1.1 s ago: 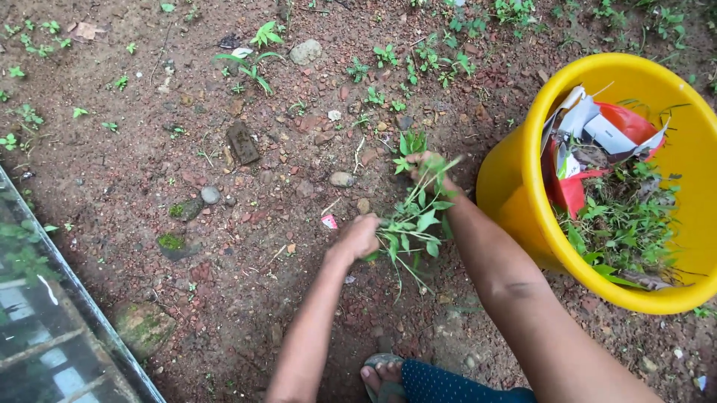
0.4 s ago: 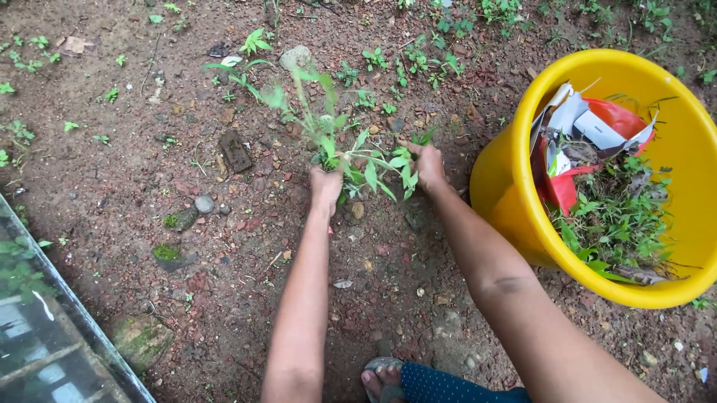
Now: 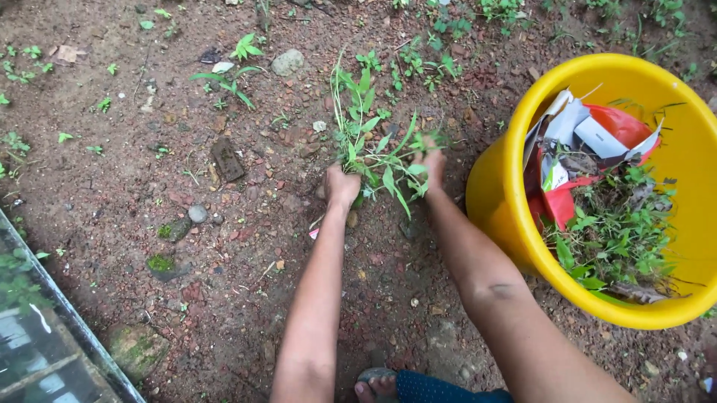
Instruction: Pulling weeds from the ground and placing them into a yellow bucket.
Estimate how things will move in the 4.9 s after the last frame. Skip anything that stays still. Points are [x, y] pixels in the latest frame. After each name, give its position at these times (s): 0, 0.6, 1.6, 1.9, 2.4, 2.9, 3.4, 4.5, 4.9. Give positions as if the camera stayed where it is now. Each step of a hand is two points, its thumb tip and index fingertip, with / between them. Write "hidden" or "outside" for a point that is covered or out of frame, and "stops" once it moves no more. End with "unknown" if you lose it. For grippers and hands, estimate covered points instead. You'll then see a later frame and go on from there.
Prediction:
bunch of long-stemmed leafy weeds: [364, 151] [375, 153] [441, 233] [421, 200] [350, 152] [355, 132] [367, 125] [292, 127] [316, 127]
small bunch of short green weeds: [428, 142] [420, 136] [460, 167] [460, 160] [434, 170] [400, 129] hidden [414, 110] [384, 107]
left hand: [363, 175]/[359, 169] [369, 173]/[367, 171] [420, 223]/[423, 216] [399, 197]/[400, 192] [336, 164]/[331, 156] [334, 149]/[336, 137] [353, 126]/[350, 122] [306, 131]/[297, 131] [298, 146]/[290, 130]
right hand: [425, 144]/[423, 143] [407, 150]/[406, 143] [440, 200]/[447, 168] [436, 199]/[442, 186] [420, 200]/[418, 194] [391, 136]/[389, 143] [371, 156]/[367, 146] [397, 115]/[396, 114] [377, 106]/[371, 115]

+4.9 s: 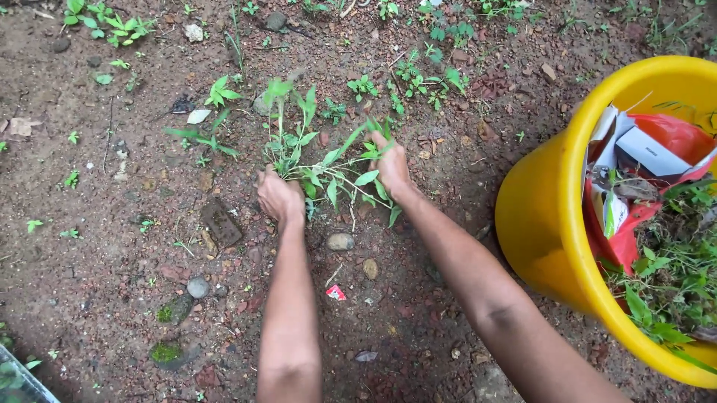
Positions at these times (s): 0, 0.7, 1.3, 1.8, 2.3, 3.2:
bunch of long-stemmed leafy weeds: [305, 162] [335, 125] [328, 141] [346, 125] [351, 115] [349, 117]
small bunch of short green weeds: [379, 134] [383, 138] [404, 118] [407, 117] [403, 116] [412, 108]
left hand: [289, 187]/[277, 171] [314, 142]/[306, 125] [299, 137]/[305, 134] [327, 132]/[321, 125] [331, 130]/[331, 117] [403, 92]/[401, 81]
right hand: [371, 136]/[365, 145] [382, 163]/[381, 143] [396, 120]/[401, 116] [402, 139]/[397, 120] [401, 135]/[395, 118] [393, 105]/[385, 97]

